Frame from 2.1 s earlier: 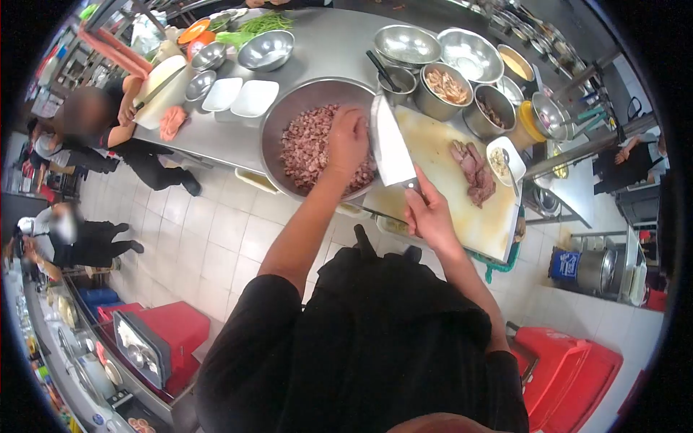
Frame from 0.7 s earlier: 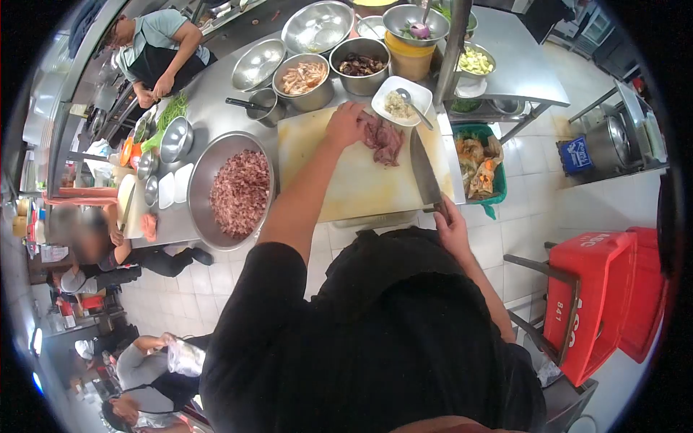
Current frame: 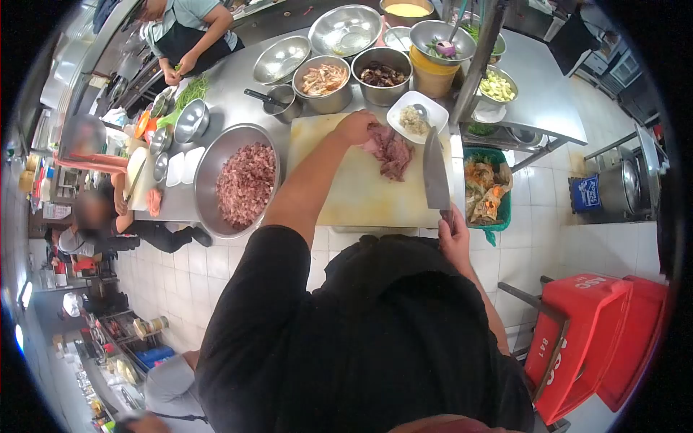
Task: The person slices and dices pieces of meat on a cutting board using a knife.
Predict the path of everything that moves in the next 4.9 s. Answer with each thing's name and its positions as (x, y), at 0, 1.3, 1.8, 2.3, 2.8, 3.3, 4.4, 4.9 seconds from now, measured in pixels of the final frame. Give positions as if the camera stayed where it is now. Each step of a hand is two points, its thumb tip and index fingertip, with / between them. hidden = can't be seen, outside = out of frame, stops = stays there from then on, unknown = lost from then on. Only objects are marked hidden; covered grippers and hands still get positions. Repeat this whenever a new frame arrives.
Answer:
large kitchen knife: (437, 182) (340, 177) (333, 172) (339, 167) (333, 175) (331, 172) (371, 185) (352, 179)
piece of pink meat: (372, 130) (344, 186) (349, 183) (349, 183) (343, 185) (346, 180) (352, 180) (353, 185)
left hand: (376, 132)/(376, 126) (340, 184)/(340, 180) (339, 180)/(338, 178) (341, 183)/(338, 181) (338, 184)/(335, 182) (339, 182)/(338, 180) (342, 187)/(346, 184) (344, 189)/(355, 187)
right hand: (440, 222)/(446, 203) (368, 205)/(356, 182) (362, 195)/(347, 174) (363, 193)/(352, 169) (363, 203)/(349, 181) (359, 200)/(344, 178) (391, 217)/(387, 191) (376, 209)/(368, 184)

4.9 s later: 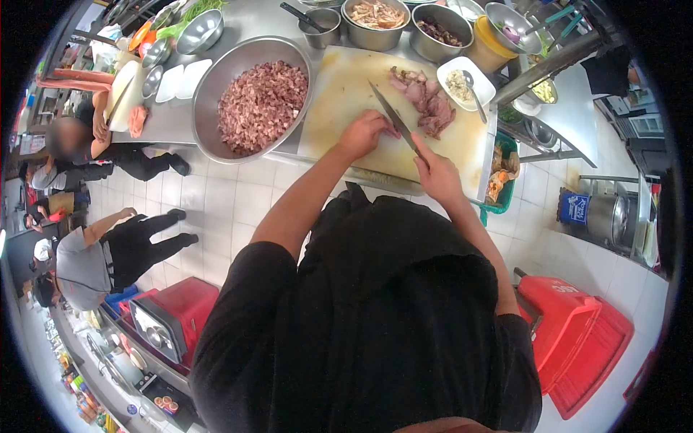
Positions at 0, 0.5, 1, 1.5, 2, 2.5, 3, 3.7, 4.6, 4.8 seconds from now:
large kitchen knife: (397, 122) (386, 117) (405, 110) (411, 118) (408, 127) (406, 131) (407, 132) (393, 118) (387, 121) (387, 123)
left hand: (379, 131)/(393, 131) (377, 131)/(386, 126) (379, 129)/(385, 123) (372, 130)/(385, 118) (382, 131)/(398, 127) (376, 138)/(390, 122) (377, 141)/(392, 135) (378, 143)/(387, 138) (377, 141)/(387, 136) (379, 141)/(383, 140)
right hand: (416, 160)/(414, 132) (409, 155)/(402, 126) (416, 149)/(417, 120) (422, 153)/(423, 125) (422, 164)/(421, 136) (414, 175)/(417, 148) (413, 170)/(418, 144) (403, 156)/(406, 128) (400, 146)/(401, 120) (398, 155)/(400, 127)

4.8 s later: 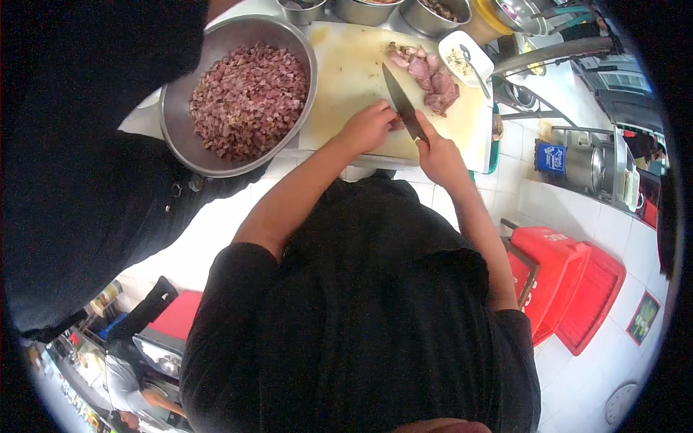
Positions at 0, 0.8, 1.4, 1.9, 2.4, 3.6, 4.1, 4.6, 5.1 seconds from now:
large kitchen knife: (404, 107) (402, 114) (397, 108) (393, 104) (391, 102) (390, 111) (387, 96) (386, 106) (381, 96)
left hand: (392, 126)/(395, 123) (392, 124)/(398, 121) (388, 124)/(395, 118) (386, 123)/(393, 120) (387, 122)/(389, 121) (381, 121)/(383, 119) (379, 118)/(383, 115) stops
right hand: (420, 142)/(418, 111) (418, 162)/(417, 130) (410, 152)/(411, 122) (409, 146)/(408, 115) (407, 146)/(406, 116) (408, 158)/(406, 125) (400, 138)/(402, 105) (404, 142)/(400, 109) (396, 134)/(397, 104)

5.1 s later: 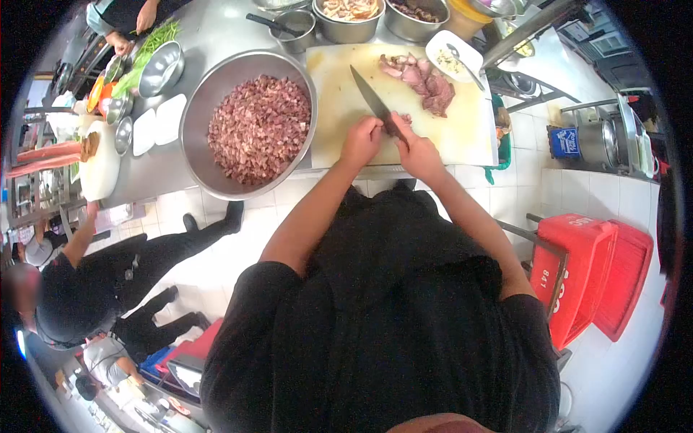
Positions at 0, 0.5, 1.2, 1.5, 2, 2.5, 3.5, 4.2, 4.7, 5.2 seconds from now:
large kitchen knife: (378, 107) (417, 108) (391, 122) (381, 118) (379, 118) (384, 102) (374, 103) (389, 97) (388, 101) (427, 125)
left hand: (380, 126)/(381, 123) (383, 124)/(388, 115) (358, 135)/(357, 124) (353, 135)/(351, 125) (349, 134)/(346, 125) (350, 136)/(349, 126) (353, 136)/(352, 126) (355, 137)/(355, 126) (359, 136)/(356, 126) (371, 122)/(363, 104)
right hand: (398, 141)/(394, 112) (436, 147)/(435, 119) (425, 138)/(402, 116) (418, 139)/(398, 117) (408, 133)/(389, 108) (415, 127)/(398, 102) (403, 137)/(391, 109) (417, 114)/(401, 92) (416, 126)/(406, 96) (447, 159)/(448, 133)

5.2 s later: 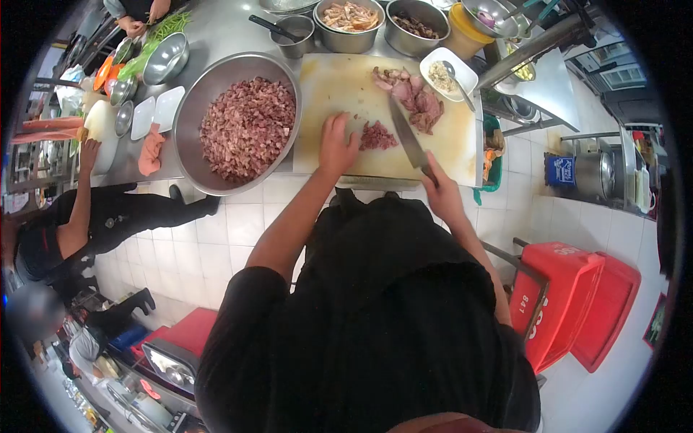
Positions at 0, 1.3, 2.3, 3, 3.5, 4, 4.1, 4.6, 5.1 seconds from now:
large kitchen knife: (408, 141) (374, 168) (395, 125) (433, 142) (418, 139) (443, 137) (463, 137) (495, 152) (485, 140)
left hand: (354, 133)/(348, 115) (382, 122)/(382, 114) (277, 97)/(269, 80) (347, 132)/(345, 118) (347, 126)/(343, 112) (382, 135)/(382, 121) (411, 138)/(413, 122) (448, 124)/(450, 114) (437, 120)/(443, 110)
right hand: (425, 177)/(428, 151) (379, 188)/(385, 167) (404, 166)/(402, 147) (440, 182)/(443, 162) (436, 178)/(434, 152) (453, 182)/(461, 157) (469, 183)/(480, 160) (492, 195)/(506, 175) (484, 187)/(497, 167)

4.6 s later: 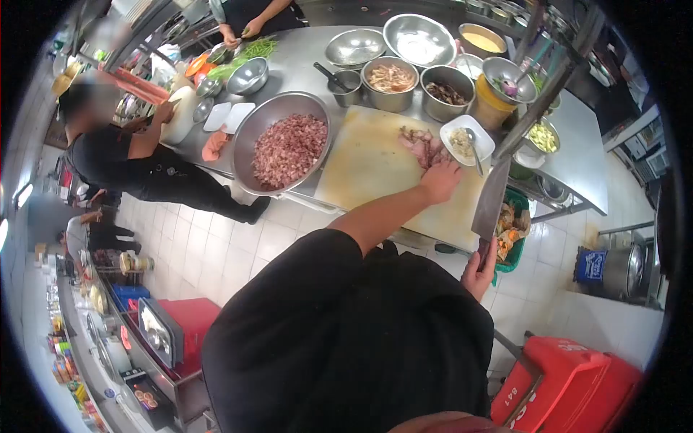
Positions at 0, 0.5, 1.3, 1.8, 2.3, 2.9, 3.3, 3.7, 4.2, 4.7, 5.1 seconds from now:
large kitchen knife: (487, 212) (479, 199) (418, 196) (379, 191) (381, 188) (383, 189) (377, 179) (378, 186) (392, 179) (456, 205) (439, 196)
piece of pink meat: hidden (443, 165) (381, 187) (379, 188) (382, 189) (380, 186) (380, 183) (379, 183) (382, 183) stops
small scrap of meat: hidden hidden hidden hidden hidden hidden hidden hidden hidden (417, 174) (396, 150)
left hand: (454, 185)/(458, 176) (445, 181)/(453, 172) (375, 192)/(380, 190) (373, 192)/(375, 187) (373, 194)/(376, 188) (373, 191)/(375, 187) (374, 192)/(376, 187) (373, 190)/(373, 186) (375, 188)/(376, 184) (415, 178)/(418, 169) (394, 157)/(398, 151)
right hand: (477, 255)/(495, 237) (469, 245)/(487, 227) (425, 237)/(433, 213) (400, 234)/(390, 209) (407, 225)/(394, 198) (408, 230)/(398, 202) (398, 219)/(393, 194) (397, 229)/(392, 200) (401, 221)/(405, 195) (444, 244)/(462, 224) (446, 238)/(454, 214)

